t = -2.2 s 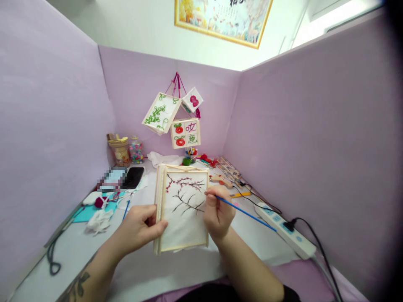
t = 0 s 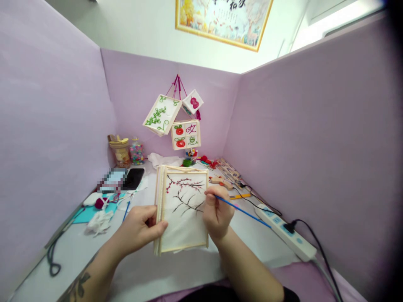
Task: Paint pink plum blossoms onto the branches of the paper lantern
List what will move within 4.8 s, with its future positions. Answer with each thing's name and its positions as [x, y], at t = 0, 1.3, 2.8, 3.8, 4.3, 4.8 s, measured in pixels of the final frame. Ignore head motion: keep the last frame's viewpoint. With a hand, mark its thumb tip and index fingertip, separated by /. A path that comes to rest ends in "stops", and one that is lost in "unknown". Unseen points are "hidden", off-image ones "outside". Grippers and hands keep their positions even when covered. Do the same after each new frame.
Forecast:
long blue paintbrush: [238, 209] [227, 223] [249, 214] [245, 212] stops
left hand: [164, 221]/[149, 230] [159, 212]/[145, 220] [165, 224]/[151, 235] stops
right hand: [211, 194]/[205, 194] [219, 209]/[216, 203] [213, 199]/[209, 200] stops

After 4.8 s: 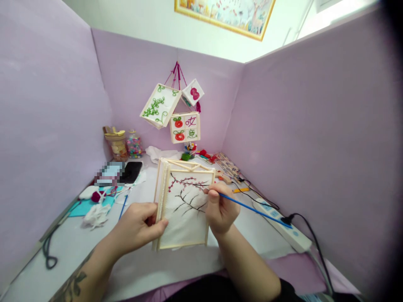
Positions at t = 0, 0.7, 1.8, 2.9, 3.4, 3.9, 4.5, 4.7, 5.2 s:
long blue paintbrush: [246, 206] [246, 206] [246, 206] [257, 190] [252, 193] [247, 197] [243, 202] [244, 199] [243, 198]
left hand: [164, 218]/[149, 229] [163, 218]/[149, 228] [164, 218]/[149, 228] [162, 215]/[147, 226] [160, 211]/[144, 221] [161, 214]/[145, 226] stops
right hand: [211, 191]/[207, 193] [211, 191]/[207, 193] [212, 191]/[207, 193] [233, 182]/[226, 187] unknown

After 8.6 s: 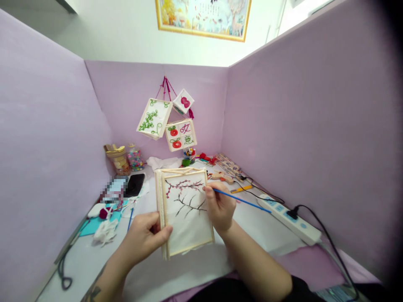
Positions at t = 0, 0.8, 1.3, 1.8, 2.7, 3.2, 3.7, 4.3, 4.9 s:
long blue paintbrush: [237, 199] [238, 199] [240, 200] [237, 196] [238, 197] [238, 198] [245, 194] [253, 172] [223, 178]
right hand: [207, 189]/[204, 189] [208, 190]/[205, 190] [210, 190]/[206, 191] [209, 189]/[205, 189] [210, 189]/[206, 189] [209, 190]/[206, 190] [219, 186]/[216, 187] [233, 171]/[236, 170] [216, 184]/[216, 185]

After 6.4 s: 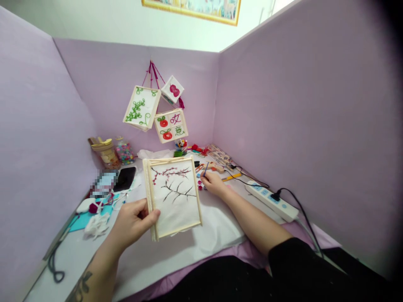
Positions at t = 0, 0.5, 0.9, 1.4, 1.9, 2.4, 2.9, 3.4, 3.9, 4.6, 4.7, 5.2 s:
long blue paintbrush: [205, 170] [219, 164] [243, 159] [231, 175] [237, 183] [233, 185] stops
right hand: [201, 179]/[201, 182] [212, 168]/[210, 170] [225, 160]/[226, 157] [206, 171]/[204, 168] [204, 175]/[202, 175] [202, 176]/[200, 177] stops

